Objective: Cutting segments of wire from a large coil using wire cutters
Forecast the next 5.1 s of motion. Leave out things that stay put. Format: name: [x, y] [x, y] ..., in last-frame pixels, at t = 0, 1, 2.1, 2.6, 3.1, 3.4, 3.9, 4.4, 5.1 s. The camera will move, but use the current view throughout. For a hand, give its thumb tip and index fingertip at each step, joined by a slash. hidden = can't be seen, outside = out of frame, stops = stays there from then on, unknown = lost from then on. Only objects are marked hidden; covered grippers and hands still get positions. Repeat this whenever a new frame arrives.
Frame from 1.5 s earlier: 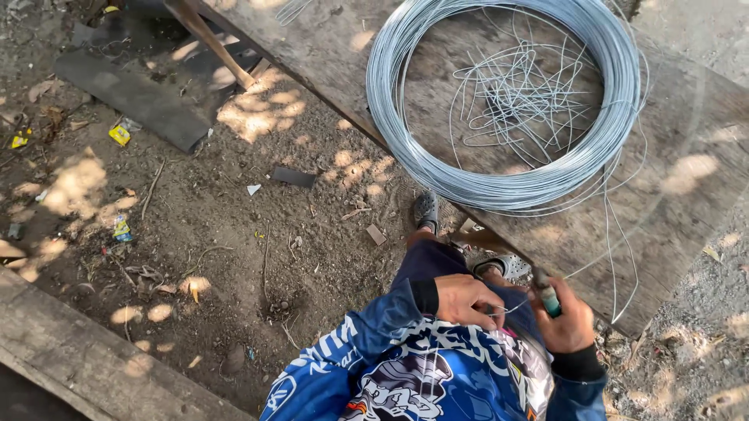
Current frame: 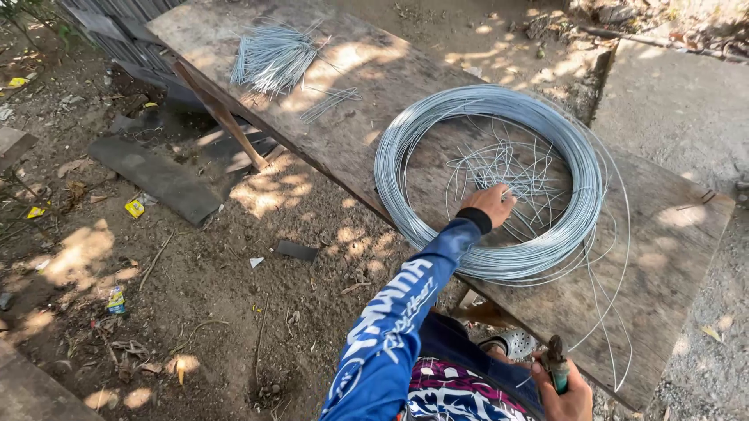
green-handled wire cutters: [557, 364] [507, 381] [500, 418] [468, 416] [465, 397] stops
loose end strand of the wire coil: [573, 349] [542, 357] [488, 340] [483, 346] stops
left hand: [513, 198]/[505, 186] [536, 355]/[550, 349] [523, 309]/[537, 306] [521, 315]/[534, 312] [520, 315]/[531, 312] [521, 315]/[532, 312] [521, 308]/[532, 301] [519, 306]/[531, 301] [512, 316]/[522, 310]
right hand: [535, 365]/[535, 358] [486, 382]/[488, 374] outside/[471, 405] outside outside/[453, 401] outside/[454, 402] [464, 420]/outside outside [479, 417]/[451, 402]

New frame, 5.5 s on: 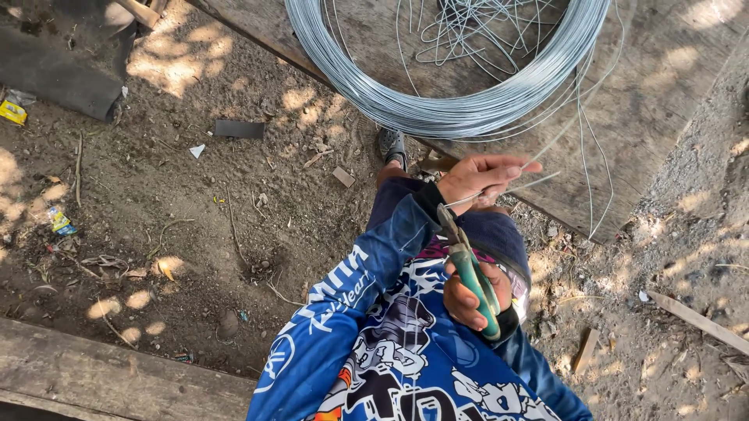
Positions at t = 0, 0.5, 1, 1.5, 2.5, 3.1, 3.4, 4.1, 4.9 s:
green-handled wire cutters: [465, 263] [465, 266] [453, 274] [458, 271] [477, 261] [548, 207] [566, 209] [519, 231] [551, 223]
loose end strand of the wire coil: [489, 187] [490, 192] [483, 199] [481, 197] [468, 167] [507, 211] [512, 209] [513, 214] [515, 227]
left hand: [519, 170]/[538, 159] [459, 149]/[512, 174] [444, 162]/[512, 185] [462, 189]/[497, 184] [460, 146]/[486, 140] [478, 226]/[492, 223] [478, 228]/[490, 241] [488, 238]/[466, 265] [487, 242]/[496, 229]
right hand: [485, 266]/[445, 267] [484, 267]/[447, 266] [480, 267]/[460, 306] [480, 271]/[448, 290] [472, 286]/[451, 256] [503, 213]/[510, 206] [535, 205]/[534, 193] [490, 223]/[499, 222] [517, 210]/[521, 207]

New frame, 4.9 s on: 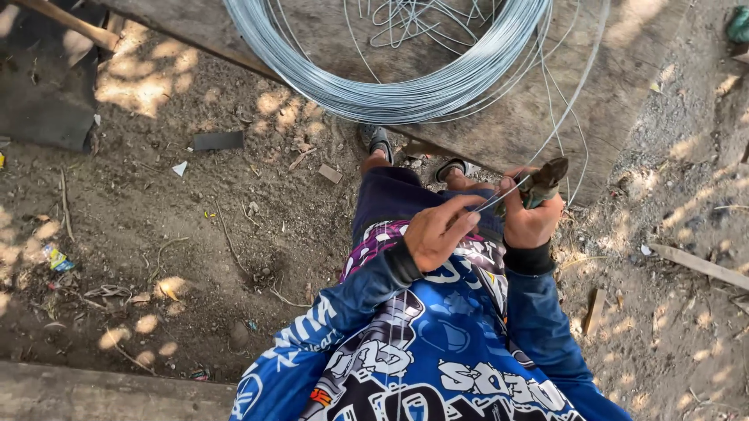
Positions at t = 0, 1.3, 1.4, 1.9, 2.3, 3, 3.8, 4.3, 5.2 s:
green-handled wire cutters: [541, 185] [537, 189] [543, 188] [528, 188] [453, 221] [474, 216] [478, 212] [471, 209] [470, 208]
loose end strand of the wire coil: [503, 195] [493, 184] [495, 188] [492, 185] [475, 163] [473, 168] [469, 172] [464, 175] [459, 177]
left hand: [474, 216]/[483, 201] [474, 199]/[481, 225] [474, 204]/[481, 228] [470, 201]/[485, 206] [456, 178]/[472, 171] [449, 185]/[458, 194] [447, 188]/[446, 189] [445, 190]/[439, 194] [444, 191]/[432, 199]
right hand: [504, 177]/[508, 173] [495, 188]/[499, 181] [502, 187]/[505, 179] [494, 191]/[493, 179] [434, 236]/[438, 223] [459, 242]/[471, 245] [468, 234]/[482, 233] stops

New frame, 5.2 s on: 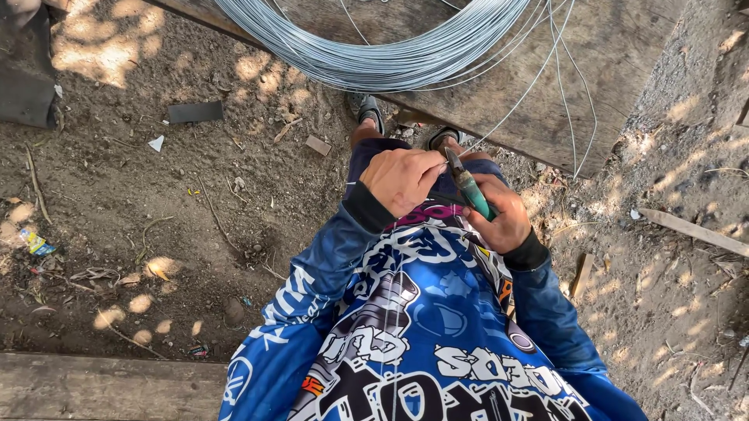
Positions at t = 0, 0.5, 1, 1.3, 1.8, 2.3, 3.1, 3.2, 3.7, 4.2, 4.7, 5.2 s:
green-handled wire cutters: [467, 185] [467, 184] [449, 187] [449, 189] [456, 185] [457, 184] [478, 175] [479, 172] [477, 178] [471, 174] [468, 173] [471, 178]
loose end strand of the wire coil: [461, 154] [461, 153] [457, 155] [459, 156] [468, 154] [395, 117] [235, 34] [235, 34] [235, 34] [235, 34] [198, 39] [191, 107]
short bent wire segment: hidden hidden hidden hidden hidden [406, 170] [411, 156] [412, 137] hidden hidden hidden hidden
left hand: [441, 167]/[428, 175] [440, 168]/[433, 172] [430, 170]/[421, 176] [433, 168]/[422, 176] [440, 166]/[439, 172] [443, 165]/[434, 172] [448, 147]/[435, 154] [451, 131]/[443, 136] outside [202, 22]/[172, 6] [222, 33]/[213, 31] [225, 73]/[224, 54]
right hand: [461, 208]/[477, 209] [460, 206]/[475, 204] [432, 212]/[435, 196] [430, 216]/[434, 205] [444, 205]/[443, 205] [446, 203]/[447, 204] [458, 190]/[455, 195] [458, 189]/[456, 194] [459, 189]/[460, 193] [451, 189]/[451, 189] stops

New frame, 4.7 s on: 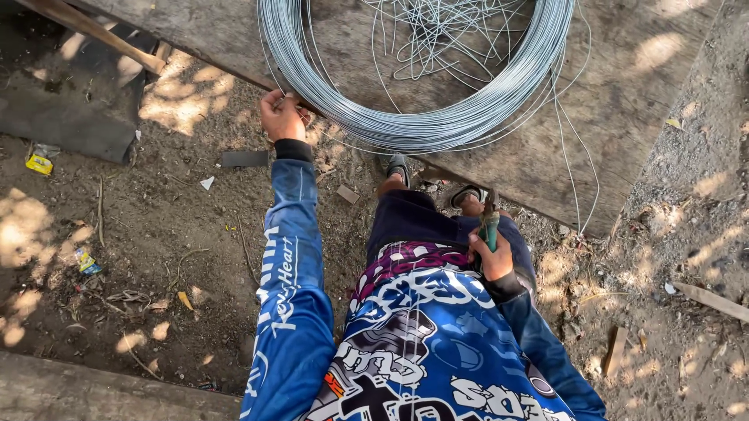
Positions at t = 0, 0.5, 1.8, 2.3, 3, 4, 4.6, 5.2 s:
green-handled wire cutters: [489, 222] [492, 227] [477, 222] [558, 232] [604, 197] [551, 217] [482, 229] [486, 230]
loose end strand of the wire coil: [284, 96] [301, 130] [287, 141] [396, 120] [413, 104] [433, 159] [470, 155] [473, 163]
left hand: [289, 95]/[283, 93] [293, 122]/[295, 108] [252, 157]/[267, 154] [305, 183]/[321, 175] [312, 142]/[296, 111] [415, 158]/[433, 165] [422, 173]/[436, 175] [433, 180]/[445, 183]
right hand: [472, 236]/[470, 237] [476, 239]/[471, 237] [456, 238]/[459, 240] [518, 235]/[526, 189] [572, 204]/[570, 149] [524, 232]/[524, 188] [466, 261]/[466, 212] [479, 257]/[466, 216]

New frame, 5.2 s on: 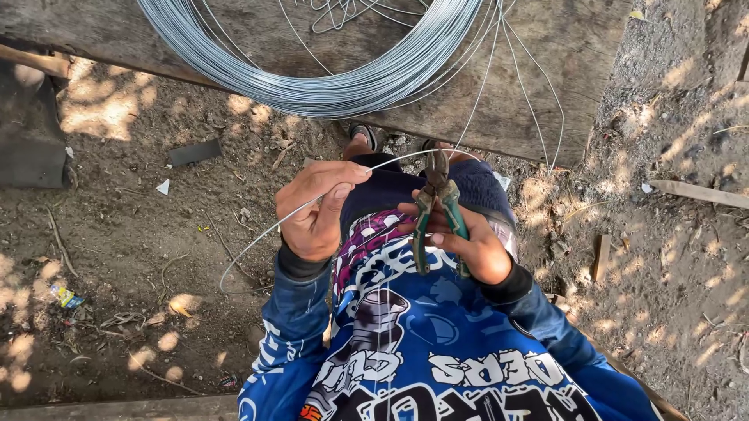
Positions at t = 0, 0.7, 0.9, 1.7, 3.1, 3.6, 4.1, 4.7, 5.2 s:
green-handled wire cutters: [438, 206] [439, 204] [439, 202] [437, 201] [442, 201] [441, 198] [439, 198] [450, 211] [467, 236]
loose end strand of the wire coil: [357, 174] [367, 178] [368, 177] [374, 179] [376, 180] [377, 179] [378, 180] [362, 201] [369, 201]
left hand: [347, 180]/[365, 178] [354, 183]/[376, 178] [353, 183]/[375, 178] [362, 185]/[382, 182] [360, 189]/[381, 186] [363, 188]/[383, 184] [364, 188]/[385, 185] [371, 197]/[397, 192] [355, 198]/[390, 187]
right hand: [433, 239]/[415, 194] [432, 227]/[413, 201] [432, 227]/[413, 198] [432, 220]/[412, 202] [434, 222]/[411, 204] [432, 220]/[411, 197] [431, 221]/[411, 203] [451, 228]/[421, 224] [489, 235]/[466, 266]

